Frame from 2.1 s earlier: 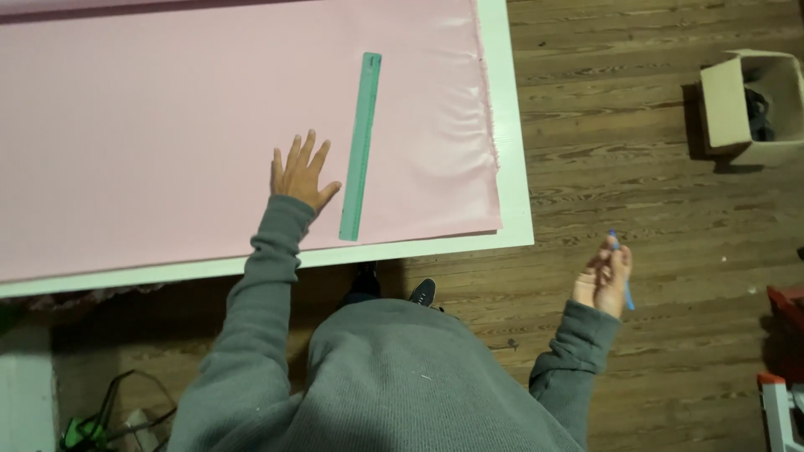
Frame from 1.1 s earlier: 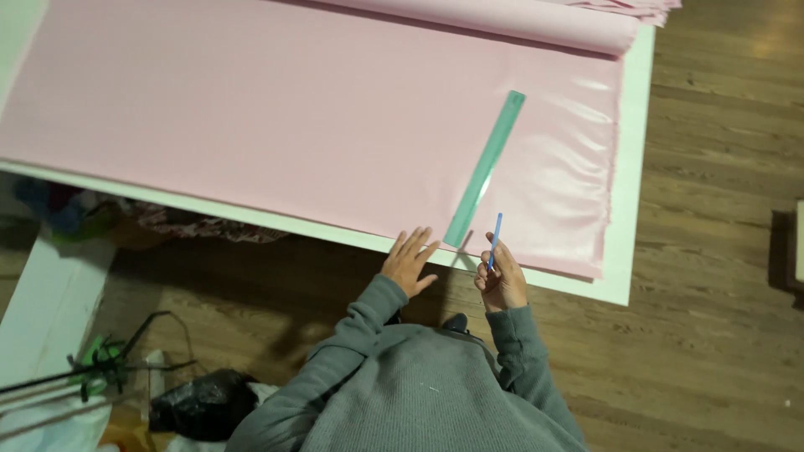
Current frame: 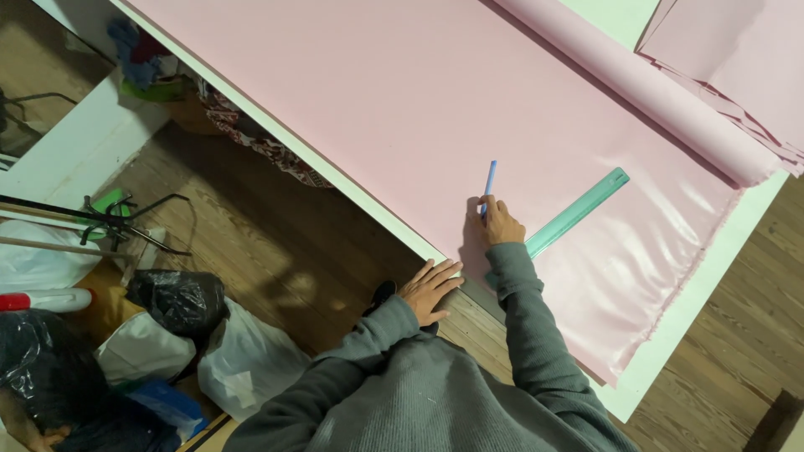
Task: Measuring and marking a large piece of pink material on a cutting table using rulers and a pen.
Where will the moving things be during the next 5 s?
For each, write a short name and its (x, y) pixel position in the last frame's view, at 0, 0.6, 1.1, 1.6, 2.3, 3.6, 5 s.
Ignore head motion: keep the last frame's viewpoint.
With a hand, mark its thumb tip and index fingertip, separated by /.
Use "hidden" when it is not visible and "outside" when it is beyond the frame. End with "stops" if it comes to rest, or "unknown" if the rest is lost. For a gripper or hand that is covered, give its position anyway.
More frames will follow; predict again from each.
blue pen: (489, 188) (488, 187) (524, 195) (524, 195) (524, 195) (524, 195) (591, 216)
green triangular set square: hidden hidden hidden outside outside outside (492, 57)
left hand: (448, 313)/(461, 277) (447, 306)/(456, 280) (346, 269)/(350, 246) (294, 234)/(293, 211) outside/(72, 18) (155, 19)/(166, 20) (481, 131)/(487, 90)
right hand: (474, 211)/(484, 204) (483, 210)/(487, 199) (391, 165)/(396, 146) (318, 130)/(311, 108) (298, 138)/(293, 112) (346, 232)/(347, 212) (569, 223)/(600, 226)

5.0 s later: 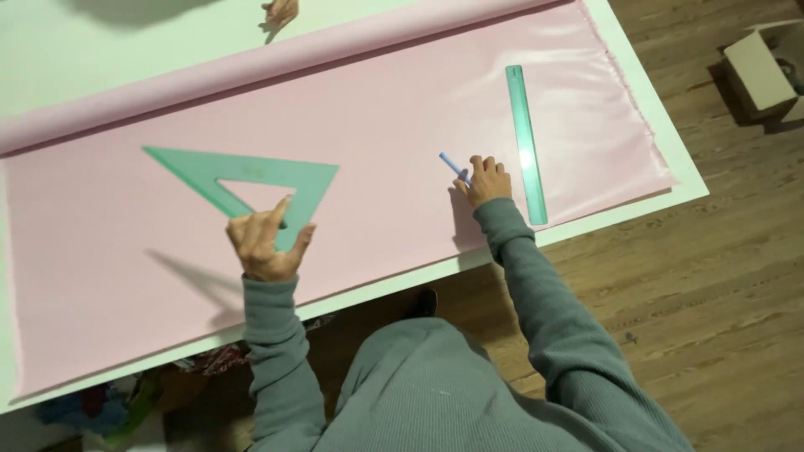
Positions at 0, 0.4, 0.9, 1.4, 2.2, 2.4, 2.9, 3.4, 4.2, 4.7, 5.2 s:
blue pen: (457, 171) (498, 185) (599, 212) (605, 225) (581, 241) (574, 247) (573, 253) (570, 253) (573, 254) (635, 222) (567, 244)
green triangular set square: (256, 186) (403, 154) (507, 180) (501, 199) (506, 205) (505, 203) (504, 204) (505, 202) (505, 206) stops
left hand: (315, 227)/(286, 200) (446, 216)/(430, 180) (528, 218)/(520, 201) (519, 273)/(515, 284) (523, 248)/(508, 184) (522, 250)/(508, 184) stops
right hand: (456, 184)/(475, 163) (495, 191)/(492, 201) (579, 216)/(564, 211) (581, 229)/(573, 222) (558, 252)/(558, 237) (555, 251)/(554, 239) (555, 256)/(550, 238) (555, 258)/(547, 238) (555, 260)/(547, 240) (615, 209)/(583, 215) (544, 250)/(543, 224)

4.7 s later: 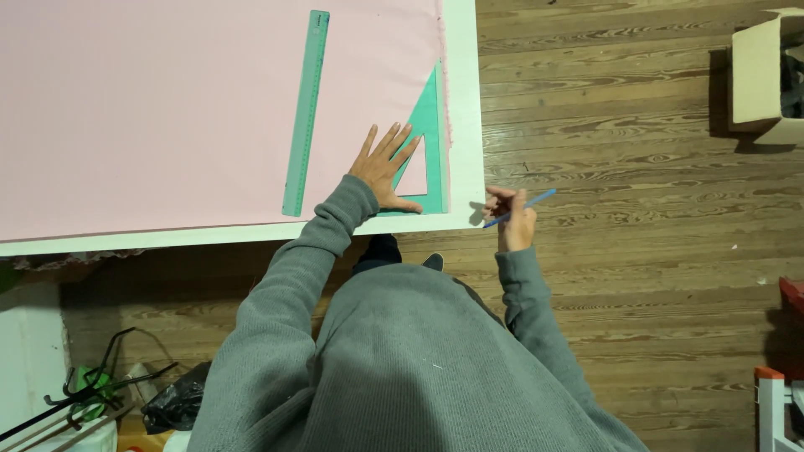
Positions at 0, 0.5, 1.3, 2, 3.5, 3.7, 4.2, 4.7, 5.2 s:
blue pen: (519, 208) (452, 216) (484, 200) (488, 200) (467, 95) (469, 145) (490, 238) (508, 249) (468, 207)
green triangular set square: (415, 163) (415, 164) (414, 163) (418, 155) (431, 171) (428, 171) (418, 168) (397, 185) (396, 163)
left hand: (417, 216)/(417, 138) (417, 218)/(417, 139) (415, 209)/(414, 131) (419, 195)/(426, 118) (428, 210)/(445, 134) (427, 208)/(444, 132) (421, 205)/(434, 127) (405, 226)/(408, 149) (409, 206)/(406, 127)
right hand: (519, 190)/(490, 190) (444, 217)/(449, 189) (460, 203)/(466, 180) (459, 209)/(468, 184) (456, 80)/(466, 85) (459, 132)/(469, 134) (475, 223)/(482, 223) (492, 231)/(493, 228) (459, 184)/(459, 162)

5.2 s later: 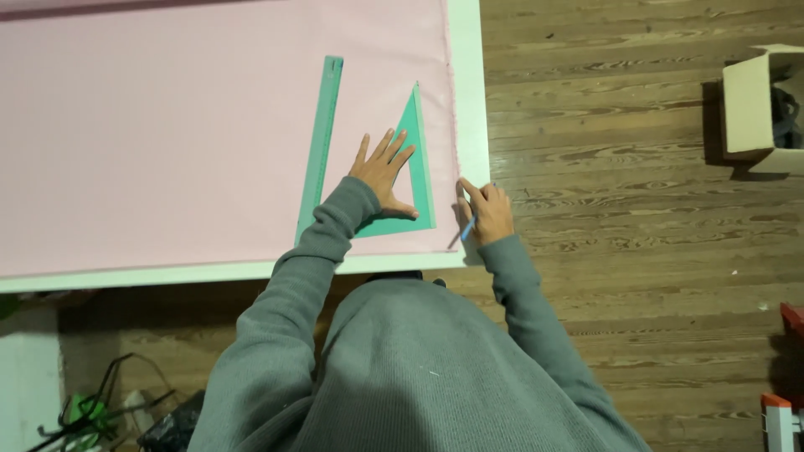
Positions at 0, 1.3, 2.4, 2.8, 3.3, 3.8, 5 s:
blue pen: (471, 223) (483, 190) (483, 197) (509, 114) (497, 109) stops
green triangular set square: (401, 182) (421, 94) stops
left hand: (414, 223)/(410, 147) (431, 134)/(433, 56) stops
right hand: (462, 201)/(462, 180) (465, 181)/(463, 157) (467, 183)/(464, 161) (499, 94)/(506, 92) (492, 90)/(491, 91) stops

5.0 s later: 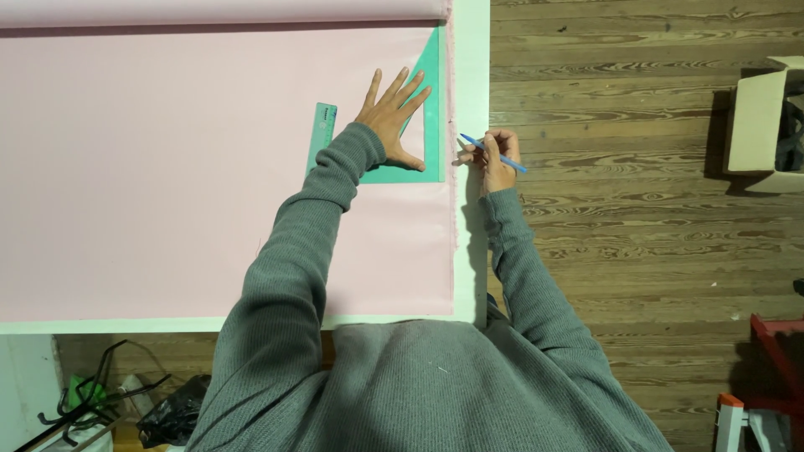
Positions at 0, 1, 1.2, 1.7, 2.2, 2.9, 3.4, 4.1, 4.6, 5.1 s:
blue pen: (494, 153) (517, 192) (524, 206) (533, 253) (554, 288) (547, 283) (547, 282) (544, 278) (542, 268) (494, 197)
green triangular set square: (413, 132) (425, 235) (431, 246) (425, 231) (421, 229) (422, 229) (421, 229) (421, 230) (422, 230) (425, 238)
left hand: (420, 178)/(429, 89) (430, 278)/(439, 202) (438, 290)/(445, 213) (430, 278)/(440, 198) (424, 276)/(435, 193) (425, 274)/(436, 193) (425, 273)/(436, 193) (424, 275)/(435, 195) (425, 275)/(435, 196) (430, 282)/(438, 204)
right hand: (488, 135)/(488, 135) (516, 174)/(517, 174) (524, 188)/(522, 189) (535, 240)/(531, 238) (558, 272)/(554, 270) (550, 268)/(547, 268) (550, 266)/(546, 267) (548, 263)/(544, 264) (544, 253)/(542, 252) (488, 187)/(493, 184)

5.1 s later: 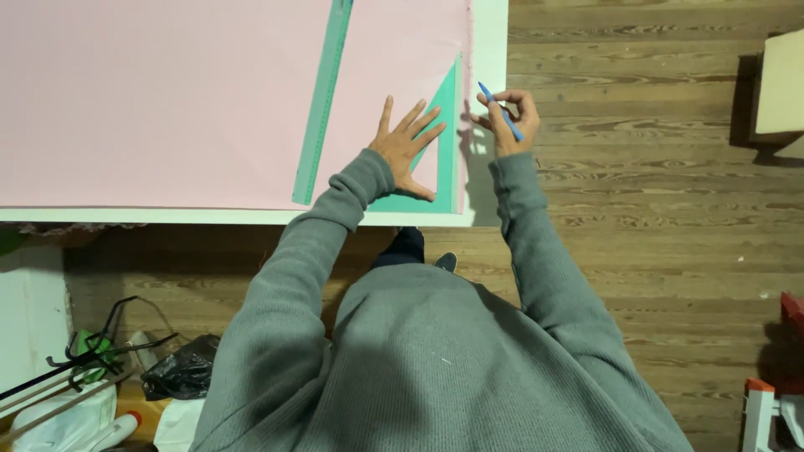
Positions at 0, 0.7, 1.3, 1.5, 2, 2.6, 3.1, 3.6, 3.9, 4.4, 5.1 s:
blue pen: (500, 112) (474, 89) (474, 225) (487, 248) (504, 213) (489, 147) (485, 152) (485, 157) (485, 158) (484, 160) (483, 164)
green triangular set square: (427, 159) (431, 166) (427, 162) (427, 161) (424, 162) (418, 82) (426, 64) (425, 57) (426, 56) (424, 55) (424, 66)
left hand: (431, 206)/(442, 125) (432, 212)/(445, 130) (434, 209)/(441, 129) (431, 207)/(440, 127) (427, 209)/(440, 125) (430, 127)/(435, 41) (438, 110)/(442, 20) stops
right hand: (494, 100)/(500, 98) (469, 81)/(477, 80) (468, 219)/(475, 215) (476, 244)/(482, 241) (498, 202)/(491, 190) (476, 147)/(471, 124) (458, 148)/(471, 124) (458, 155)/(468, 127) stops

